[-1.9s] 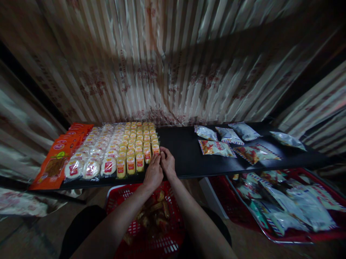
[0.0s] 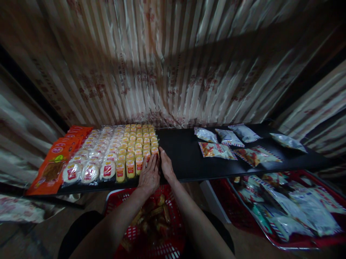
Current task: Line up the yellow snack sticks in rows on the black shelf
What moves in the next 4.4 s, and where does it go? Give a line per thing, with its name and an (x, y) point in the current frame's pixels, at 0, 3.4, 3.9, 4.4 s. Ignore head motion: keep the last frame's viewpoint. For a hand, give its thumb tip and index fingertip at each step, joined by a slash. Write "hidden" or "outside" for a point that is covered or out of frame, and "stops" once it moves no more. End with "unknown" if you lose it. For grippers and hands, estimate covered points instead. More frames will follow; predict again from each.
right hand: (163, 150)/(159, 147) (138, 236)/(140, 229) unknown

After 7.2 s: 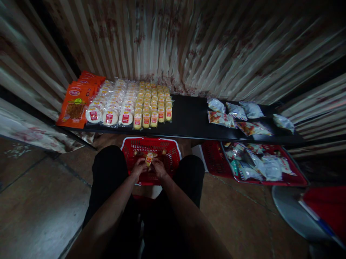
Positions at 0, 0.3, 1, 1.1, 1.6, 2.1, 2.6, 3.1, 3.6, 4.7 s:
yellow snack stick with red label: (149, 160) (149, 160) (148, 159) (149, 159) (147, 158) (148, 155) (150, 152) (157, 146) (162, 135) (171, 122)
left hand: (148, 163)/(146, 161) (148, 163)/(145, 162) (148, 161)/(145, 161) (148, 160)/(145, 161) (146, 161)/(143, 161) (146, 160)/(145, 159) (148, 157)/(147, 155) (153, 153)/(153, 149) (159, 142)/(160, 137) (169, 132)/(168, 125)

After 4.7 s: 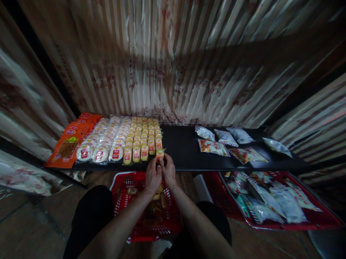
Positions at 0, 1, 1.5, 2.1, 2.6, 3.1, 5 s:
yellow snack stick with red label: (160, 155) (161, 151) (160, 150) (159, 149) (159, 147) (159, 147) (160, 150)
left hand: (158, 166)/(157, 158) (160, 169)/(160, 157) (159, 168)/(160, 156) (158, 169)/(160, 156) (158, 167)/(161, 155) (158, 167)/(161, 155) (155, 174)/(159, 161)
right hand: (161, 158)/(162, 154) (163, 154)/(163, 151) (162, 152)/(162, 149) (161, 151)/(162, 148) (161, 147)/(162, 142) (163, 145)/(162, 142) (168, 154)/(163, 152)

